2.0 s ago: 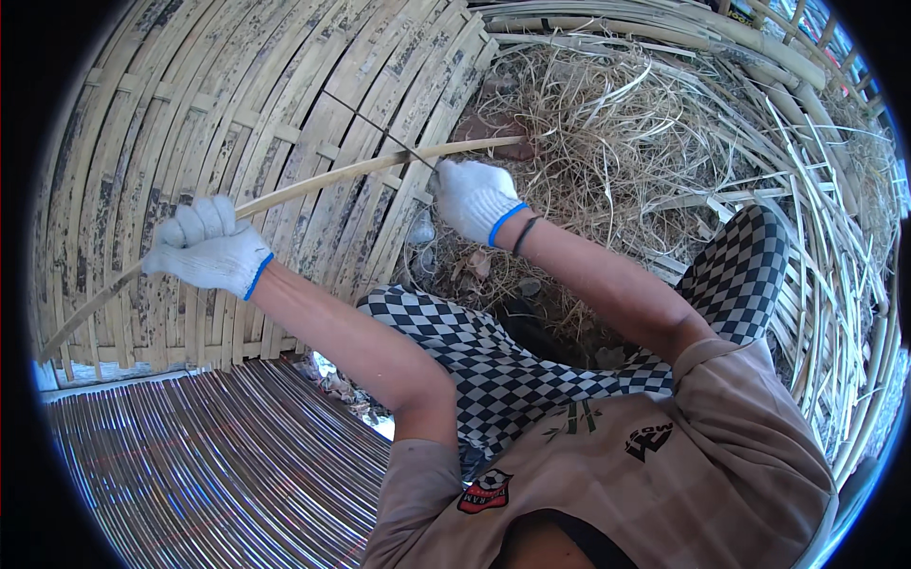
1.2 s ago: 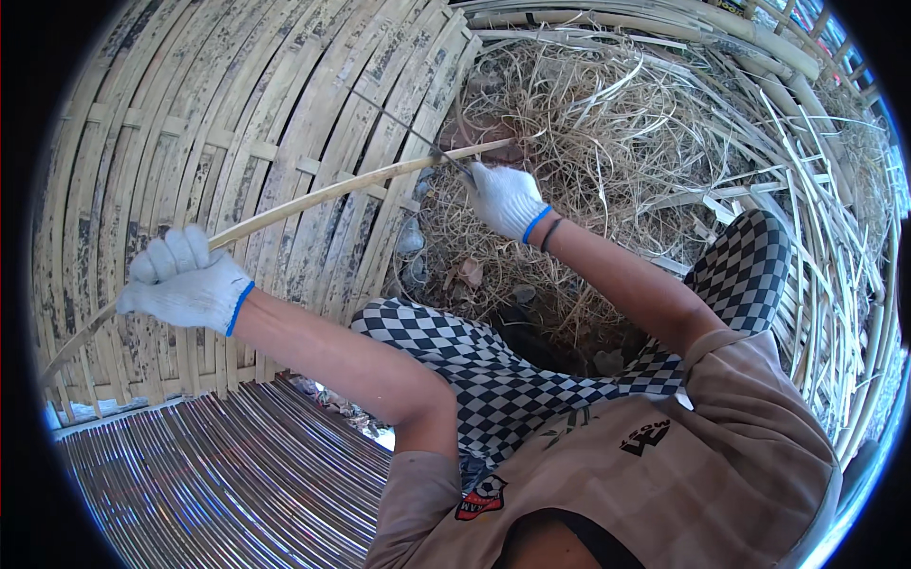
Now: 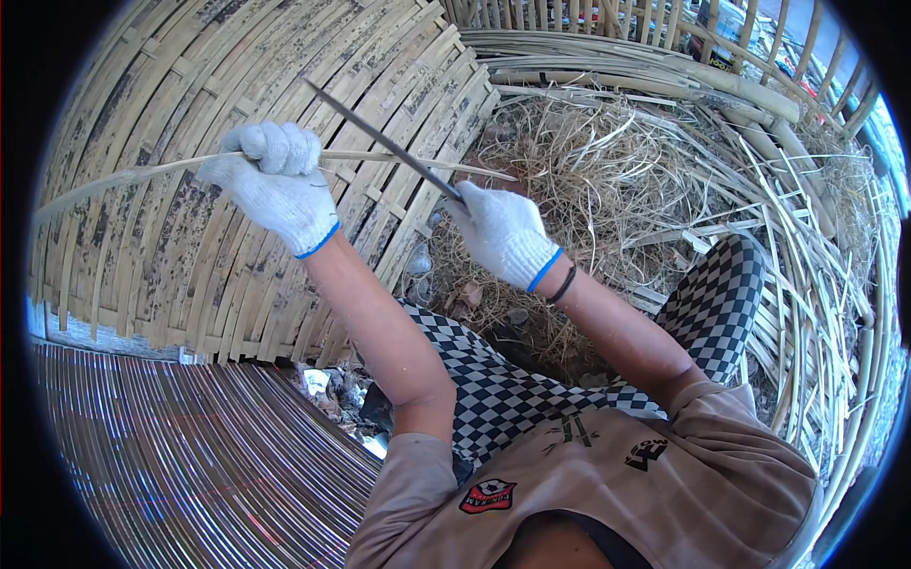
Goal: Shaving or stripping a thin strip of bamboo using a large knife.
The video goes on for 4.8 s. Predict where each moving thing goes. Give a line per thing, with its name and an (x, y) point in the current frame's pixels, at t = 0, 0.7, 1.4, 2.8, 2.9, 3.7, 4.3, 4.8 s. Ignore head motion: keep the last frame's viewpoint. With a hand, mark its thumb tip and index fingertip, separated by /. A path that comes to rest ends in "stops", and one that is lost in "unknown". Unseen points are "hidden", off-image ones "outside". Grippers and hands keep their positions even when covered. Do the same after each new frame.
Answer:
thin pale bamboo strip: (256, 154) (257, 181) (273, 206) (283, 193) (283, 191) (286, 187) (319, 166) (311, 175)
large knife: (406, 156) (436, 155) (398, 180) (442, 164) (435, 164) (505, 190) (457, 159) (502, 179)
left hand: (188, 178)/(257, 173) (175, 218)/(241, 202) (175, 241)/(225, 233) (180, 208)/(224, 202) (180, 205)/(225, 195) (181, 201)/(230, 195) (183, 190)/(251, 181) (176, 202)/(243, 192)
right hand: (459, 211)/(473, 209) (466, 198)/(476, 203) (452, 217)/(464, 220) (484, 206)/(491, 209) (479, 207)/(486, 210) (517, 212)/(523, 216) (488, 207)/(495, 207) (509, 211)/(514, 213)

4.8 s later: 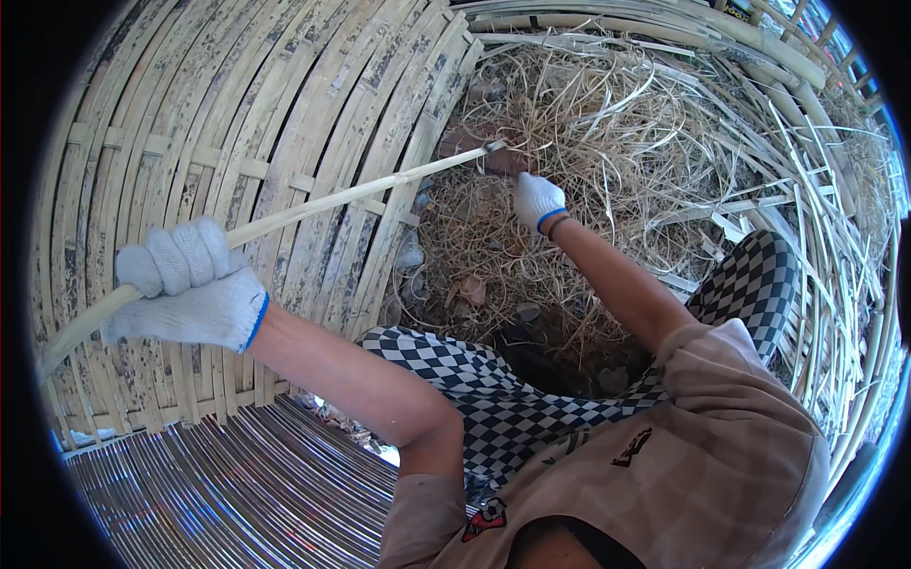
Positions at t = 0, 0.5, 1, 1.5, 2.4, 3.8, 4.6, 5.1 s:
thin pale bamboo strip: (239, 236) (235, 218) (167, 239) (165, 283) (276, 208) (271, 202) outside hidden
large knife: (498, 162) (536, 199) (540, 315) stops
left hand: (105, 342)/(163, 302) (110, 322)/(168, 267) (190, 208)/(217, 182) (128, 322)/(139, 269) (357, 255)/(294, 215) (341, 261)/(340, 218) (494, 294)/(466, 228) (452, 281)/(411, 222)
right hand: (508, 188)/(513, 189) (528, 209)/(537, 212) (567, 270)/(587, 238) (548, 292)/(555, 269) (519, 313)/(515, 319) (524, 302)/(524, 302) (545, 261)/(547, 271) (788, 65)/(784, 69)

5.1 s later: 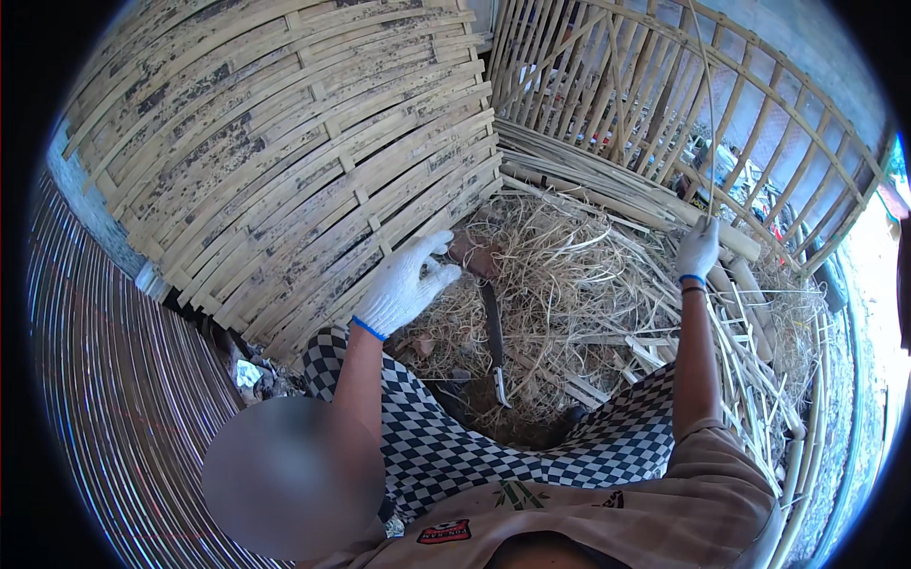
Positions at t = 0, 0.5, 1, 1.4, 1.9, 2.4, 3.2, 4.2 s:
thin pale bamboo strip: (707, 78) (684, 187) (672, 237) (673, 242) hidden hidden hidden hidden
left hand: (457, 274)/(447, 236) (443, 271)/(431, 240) (450, 274)/(437, 246) (448, 276)/(438, 250) (439, 271)/(428, 245) (463, 273)/(454, 248) (470, 280)/(464, 253) (524, 278)/(517, 272)
right hand: (699, 220)/(699, 225) (778, 322)/(762, 337) (752, 348)/(742, 361) (748, 341)/(738, 354) (736, 179)/(714, 180) (683, 400)/(684, 404) (674, 413)/(675, 409) (707, 469)/(718, 470)

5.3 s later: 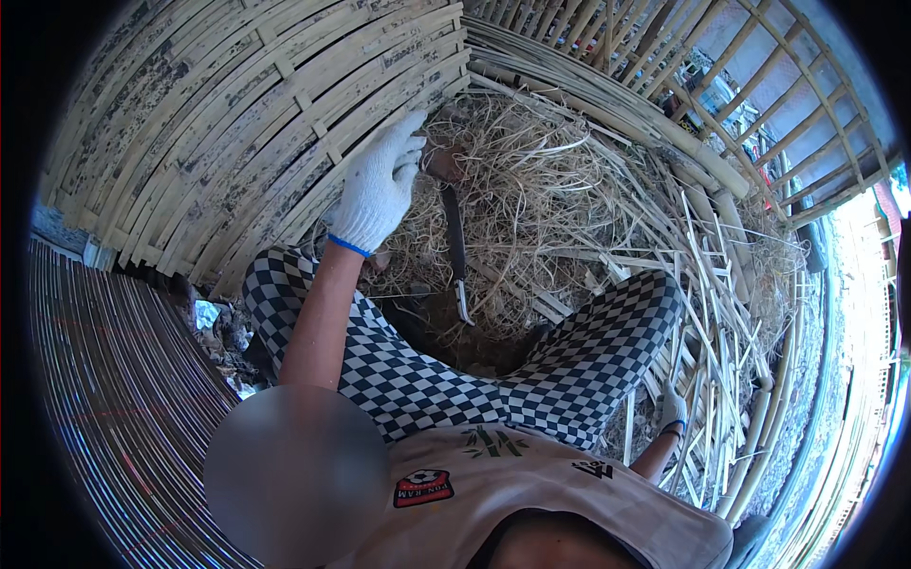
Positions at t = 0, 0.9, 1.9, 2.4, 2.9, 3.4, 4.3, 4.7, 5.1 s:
wide gray-green bamboo strip: hidden (736, 373) (646, 197) (375, 73) (296, 86) (334, 68) (364, 71) (378, 80) (385, 85)
bunch of bamboo shavings: (524, 168) (524, 168) (524, 168) (524, 168) (524, 168) (525, 148) (542, 170) (534, 164) (537, 171)
left hand: (414, 151)/(425, 125) (456, 179)/(454, 145) (444, 163)/(441, 157) (306, 22)/(350, 6) (273, 39)/(310, 55) (319, 31)/(363, 45) (357, 38)/(397, 52) (374, 41)/(406, 56) (384, 41)/(415, 58)
right hand: (667, 379)/(660, 400) (751, 508)/(768, 504) (741, 327)/(754, 320) (529, 211)/(537, 203) (479, 254)/(483, 231) (488, 191)/(477, 150) (520, 202)/(516, 185) (547, 197)/(518, 151) (543, 205)/(522, 170)

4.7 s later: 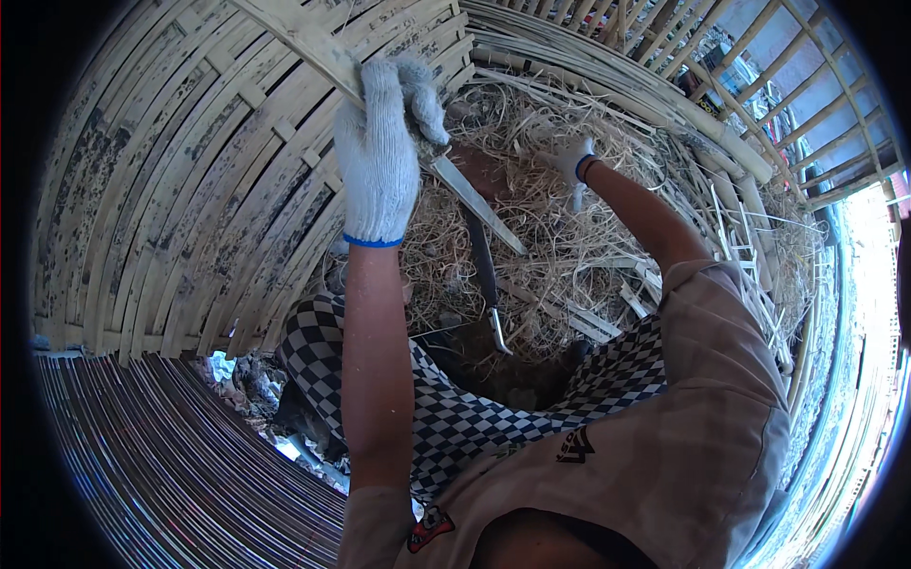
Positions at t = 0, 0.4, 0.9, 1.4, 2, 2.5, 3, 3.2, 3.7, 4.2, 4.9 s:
wide gray-green bamboo strip: (391, 117) (404, 124) (403, 126) (242, 195) (150, 252) (148, 245) (174, 220) (185, 208) (198, 212) (183, 224) (213, 232)
bunch of bamboo shavings: (555, 159) (557, 165) (574, 180) (635, 108) (547, 190) (532, 181) (532, 181) (532, 181) (525, 170) (519, 156) (719, 46)
left hand: (377, 60)/(426, 75) (395, 60)/(440, 78) (387, 54)/(449, 76) (119, 149)/(217, 99) (68, 245)/(105, 195) (76, 248)/(99, 190) (90, 216)/(128, 154) (101, 202)/(141, 145) (105, 185)/(151, 139) (86, 195)/(143, 154) (78, 290)/(148, 184)
right hand: (576, 200)/(539, 148) (571, 208)/(544, 168) (590, 223)/(600, 195) (649, 154)/(669, 114) (545, 224)/(551, 165) (545, 300)/(567, 224) (527, 259)/(519, 197) (527, 242)/(520, 189) (522, 228)/(516, 178) (540, 181)/(553, 151) (777, 39)/(795, 48)

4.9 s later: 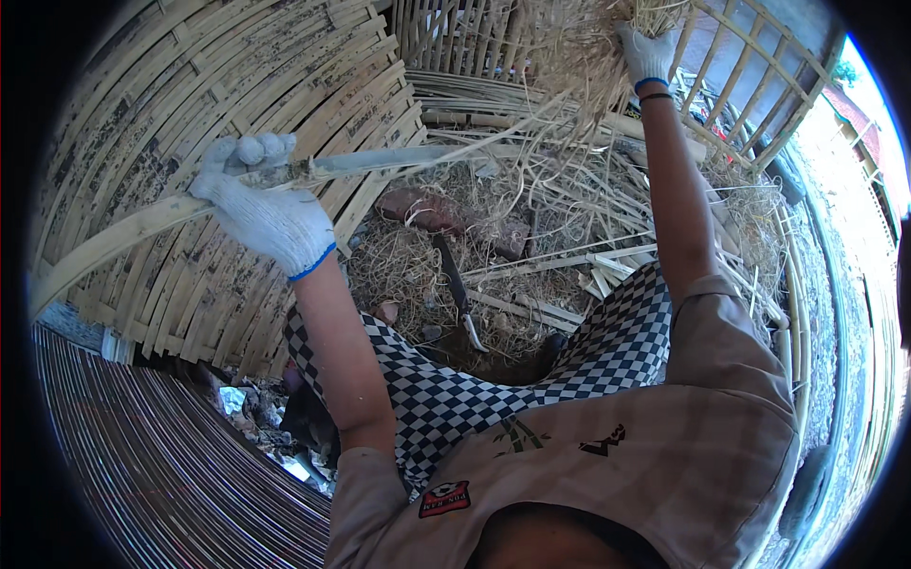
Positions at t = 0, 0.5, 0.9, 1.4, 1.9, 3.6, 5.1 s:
wide gray-green bamboo strip: (270, 176) (343, 107) (462, 74) (389, 50) (413, 68) (756, 402) (743, 396)
bunch of bamboo shavings: (591, 50) (640, 107) (724, 156) (794, 177) (808, 197) (705, 519) (692, 509)
left hand: (187, 186)/(240, 152) (233, 111)/(313, 79) (358, 32)/(428, 27) (314, 39)/(360, 16) (351, 32)/(397, 29) (775, 361)/(776, 379) (761, 322)/(764, 341)
right hand: (620, 20)/(644, 18) (688, 108)/(697, 117) (761, 163)/(762, 168) (825, 193)/(826, 191) (853, 221)/(850, 211) (727, 512)/(744, 524) (672, 515)/(676, 518)

